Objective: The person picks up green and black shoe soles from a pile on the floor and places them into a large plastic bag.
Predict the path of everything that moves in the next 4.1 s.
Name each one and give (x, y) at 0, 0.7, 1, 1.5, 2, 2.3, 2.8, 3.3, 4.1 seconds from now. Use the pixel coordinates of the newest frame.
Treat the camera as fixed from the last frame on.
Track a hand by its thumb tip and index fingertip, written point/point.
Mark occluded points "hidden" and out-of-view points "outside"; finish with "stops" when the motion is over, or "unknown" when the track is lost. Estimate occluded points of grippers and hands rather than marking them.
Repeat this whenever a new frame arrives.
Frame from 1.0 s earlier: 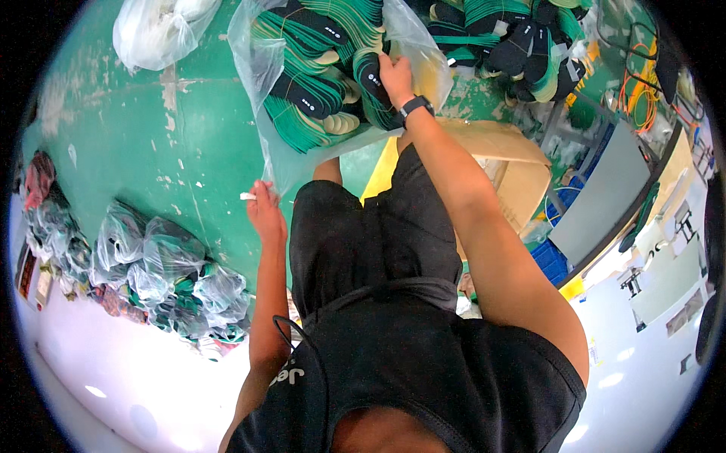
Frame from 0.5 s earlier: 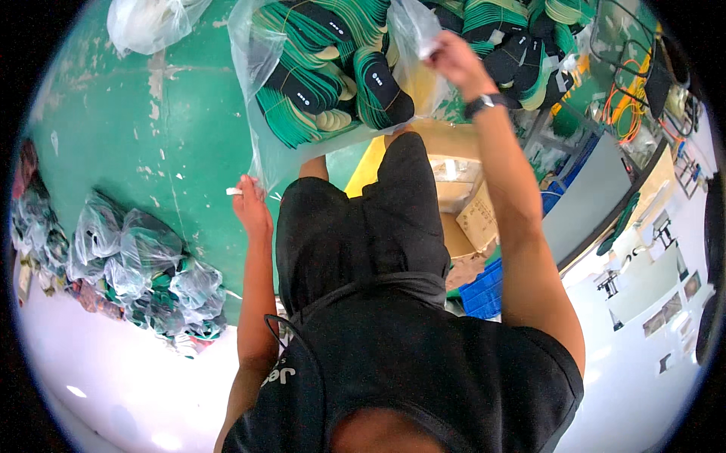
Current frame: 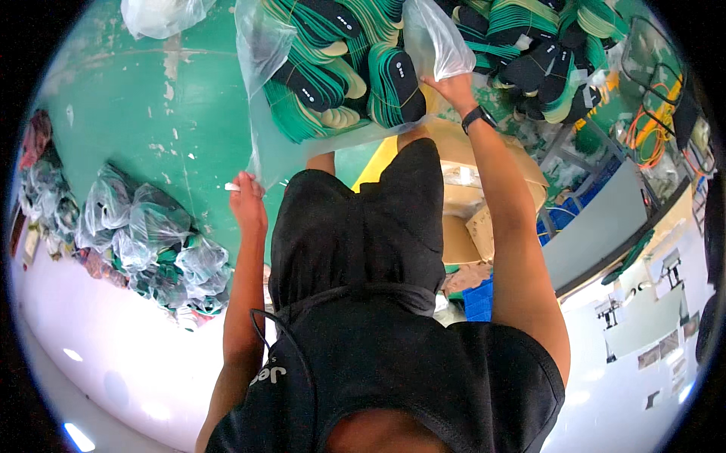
large clear plastic bag of soles: (346, 74) (337, 58) (319, 67) (286, 161) (230, 220) (201, 232) (143, 229) (104, 231) (107, 215)
bundle of green and black soles: (396, 85) (394, 95) (385, 94) (318, 172) (257, 227) (221, 235) (162, 225) (115, 234) (122, 218)
left hand: (242, 173)/(251, 178) (247, 150)/(257, 159) (257, 154)/(251, 155) (235, 188)/(234, 181) (198, 228)/(200, 221) (166, 226)/(167, 221) (118, 216)/(119, 212) (98, 238)/(96, 234) (114, 230)/(112, 227)
right hand: (426, 74)/(441, 52) (418, 101)/(420, 108) (400, 94)/(405, 97) (347, 186)/(345, 186) (267, 235)/(267, 245) (224, 234)/(224, 242) (158, 231)/(161, 239) (123, 246)/(127, 250) (130, 234)/(135, 232)

